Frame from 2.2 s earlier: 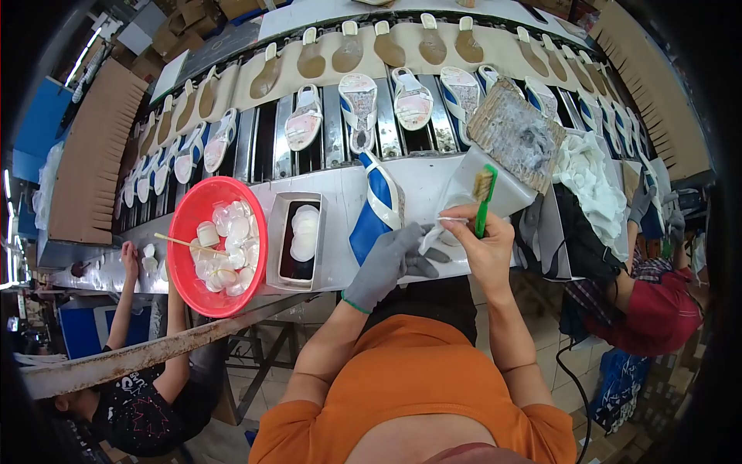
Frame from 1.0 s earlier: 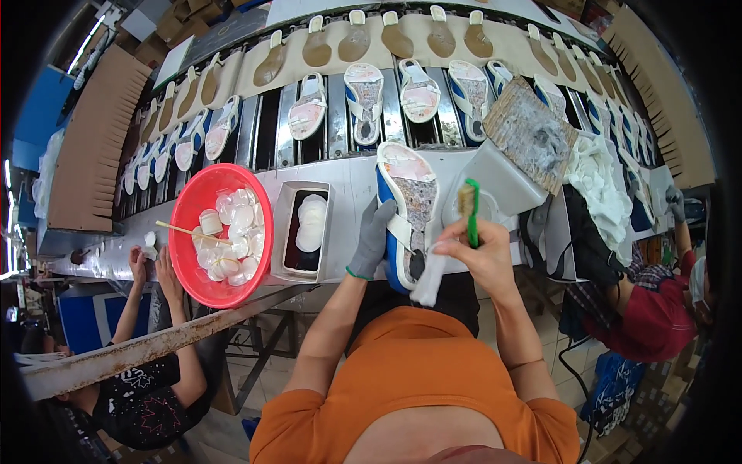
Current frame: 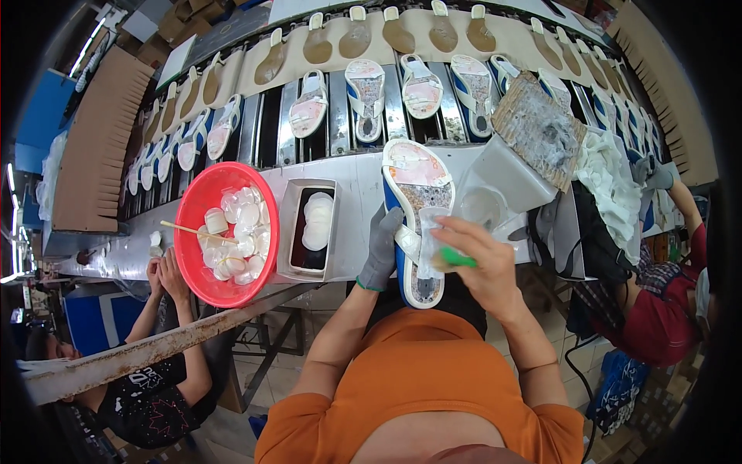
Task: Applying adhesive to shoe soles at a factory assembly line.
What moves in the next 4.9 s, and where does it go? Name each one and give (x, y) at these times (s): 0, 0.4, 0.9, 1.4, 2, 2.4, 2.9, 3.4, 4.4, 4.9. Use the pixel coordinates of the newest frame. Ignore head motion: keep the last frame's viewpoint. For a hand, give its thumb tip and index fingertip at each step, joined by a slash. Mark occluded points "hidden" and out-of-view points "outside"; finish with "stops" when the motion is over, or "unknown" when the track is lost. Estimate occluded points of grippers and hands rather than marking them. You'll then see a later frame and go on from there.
green toothbrush: (459, 259) (466, 233) (443, 285) (452, 245) (475, 229) (481, 249) (467, 239) (470, 261) (454, 232) (453, 209)
white fabric strip: (431, 244) (422, 231) (413, 278) (424, 262) (433, 246) (437, 259) (434, 259) (429, 269) (432, 255) (433, 234)
left hand: (395, 211)/(407, 194) (385, 203)/(404, 194) (379, 203)/(399, 195) (390, 216)/(403, 196) (390, 218)/(403, 201) (389, 211)/(403, 196) (396, 213)/(410, 197) (387, 203)/(403, 191) (398, 213)/(406, 192) (394, 212)/(401, 189)
right hand: (445, 257)/(438, 233) (467, 248)/(466, 226) (459, 290)/(456, 274) (462, 254)/(467, 244) (478, 244)/(479, 236) (488, 266)/(483, 257) (474, 252)/(476, 241) (476, 274)/(473, 264) (462, 245)/(467, 235) (461, 222)/(467, 210)

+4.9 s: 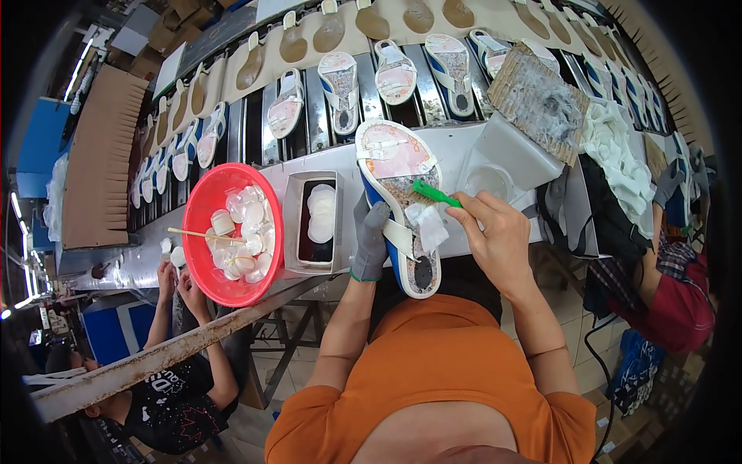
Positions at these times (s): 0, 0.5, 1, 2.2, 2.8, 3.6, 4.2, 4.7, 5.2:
green toothbrush: (443, 198) (448, 235) (427, 267) (470, 151) (499, 49) (467, 171) (466, 170) (466, 169) (470, 185)
blue and white wedge sandal: (400, 206) (398, 207) (397, 205) (405, 200) (358, 167) (345, 184) (215, 95) (228, 117) (231, 103)
white fabric strip: (427, 225) (415, 204) (413, 216) (413, 222) hidden hidden hidden hidden hidden
left hand: (381, 206)/(391, 179) (371, 190)/(397, 177) (375, 194)/(396, 183) (384, 185)/(407, 175) (381, 183)/(323, 165) (381, 187)/(356, 169) (223, 76)/(216, 102) (234, 105)/(230, 118) outside
right hand: (453, 212)/(459, 198) (453, 220)/(452, 202) (445, 253)/(439, 245) (461, 173)/(457, 156) (518, 76)/(515, 67) (478, 192)/(466, 175) (477, 189)/(466, 174) (478, 189)/(470, 170) (486, 208)/(477, 190)

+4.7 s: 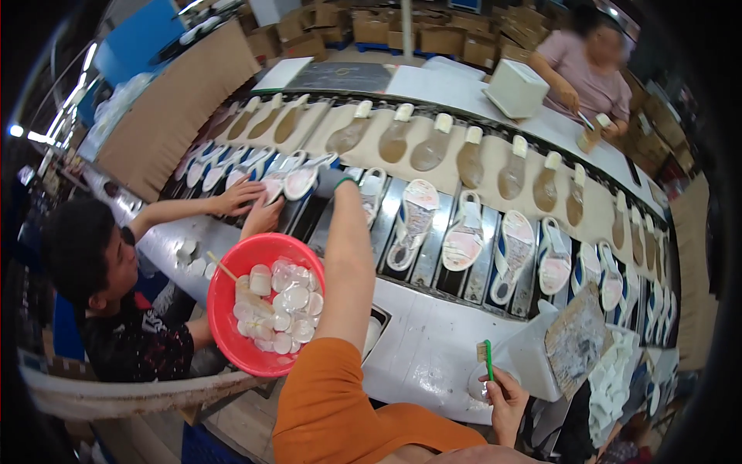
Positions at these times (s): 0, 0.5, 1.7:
green toothbrush: (488, 364) (484, 382) (476, 313)
blue and white wedge sandal: (307, 176) (334, 211) (334, 211)
left hand: (318, 166)/(307, 174) (492, 162)/(496, 137) (326, 242)/(339, 231)
right hand: (487, 384)/(490, 366) (486, 403)/(487, 387) (436, 326)/(429, 320)

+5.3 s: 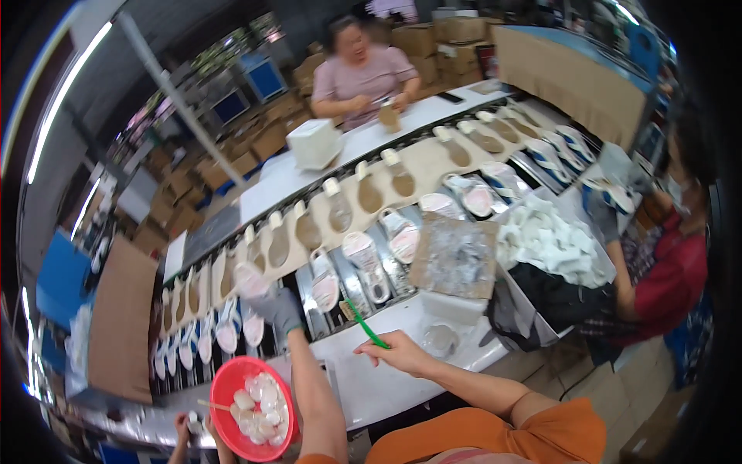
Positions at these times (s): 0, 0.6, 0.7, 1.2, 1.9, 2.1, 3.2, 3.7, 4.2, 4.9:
green toothbrush: (366, 327) (402, 346) (418, 353) (459, 347) (438, 358) (411, 376) (413, 334) (407, 361) (396, 403) (379, 430)
blue and white wedge sandal: (260, 293) (350, 412) (356, 401) (354, 392) (376, 389) (378, 389) (383, 389) (382, 390) (382, 390) (362, 386)
left hand: (282, 288)/(247, 292) (293, 418)/(306, 375) (338, 400)/(330, 383) (400, 394)/(375, 378) (414, 393)/(391, 377) (414, 397)/(393, 382) (409, 404)/(408, 390) (406, 402)/(414, 389) (393, 408)/(408, 393) (396, 380)/(405, 371)
right hand: (363, 346)/(356, 351) (386, 381)/(375, 368) (413, 375)/(407, 350) (473, 353)/(473, 345) (447, 361)/(443, 359) (428, 380)/(423, 374) (422, 341)/(425, 338) (425, 365)/(424, 361) (418, 402)/(412, 395) (407, 416)/(399, 411)

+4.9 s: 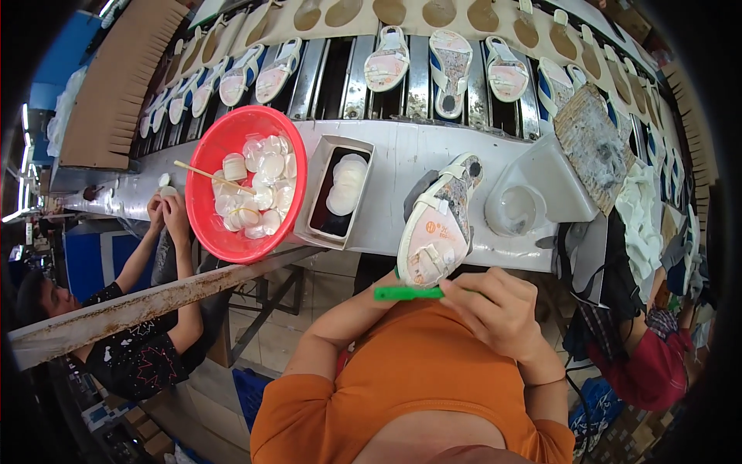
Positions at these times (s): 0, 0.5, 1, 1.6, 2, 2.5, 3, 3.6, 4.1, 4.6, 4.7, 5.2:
green toothbrush: (415, 293) (441, 236) (458, 227) (522, 229) (532, 212) (517, 195) (525, 195) (509, 224) (493, 255) (499, 242) stops
blue and white wedge sandal: (439, 223) (437, 197) (428, 174) (414, 197) (444, 213) (474, 229) (477, 229) (466, 217) (461, 204) (456, 190) stops
left hand: (436, 222)/(446, 215) (462, 234)/(455, 197) (441, 212)/(445, 192) (386, 169)/(416, 162) (420, 179)/(448, 181) (462, 224)/(467, 195) (463, 225)/(470, 196) (449, 198)/(461, 186) (435, 175)/(453, 168) (431, 157)/(448, 154) stops
right hand: (459, 292)/(459, 283) (466, 267)/(470, 258) (482, 244)/(486, 239) (535, 244)/(537, 242) (542, 232)/(540, 225) (533, 213)/(534, 206) (541, 208)/(546, 198) (534, 234)/(542, 225) (519, 267)/(527, 262) (524, 257)/(532, 249) stops

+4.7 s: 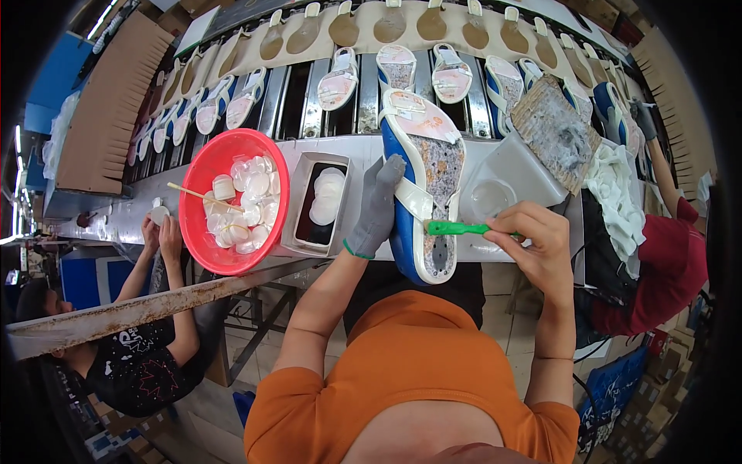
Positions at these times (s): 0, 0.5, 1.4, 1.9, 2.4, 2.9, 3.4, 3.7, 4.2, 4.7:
green toothbrush: (466, 229) (465, 226) (457, 252) (429, 249) (432, 251) (432, 216) (425, 192) (424, 197) (440, 190) (445, 243)
blue and white wedge sandal: (422, 187) (423, 184) (431, 188) (434, 237) (436, 256) (379, 181) (398, 190) (410, 195) (415, 211) (393, 172)
left hand: (395, 158)/(414, 156) (400, 159)/(416, 159) (410, 150)/(428, 160) (438, 184)/(457, 188) (422, 175)/(442, 172) (333, 166)/(362, 139) (356, 181)/(383, 155) (375, 184)/(398, 161) (380, 204)/(408, 175) (360, 149)/(380, 139)
right hand: (492, 237)/(498, 227) (491, 238)/(496, 231) (483, 249)/(490, 238) (455, 233)/(454, 210) (449, 229)/(448, 226) (462, 220)/(472, 215) (462, 197)/(472, 195) (460, 200)/(468, 190) (474, 185)/(489, 184) (470, 247)/(481, 237)

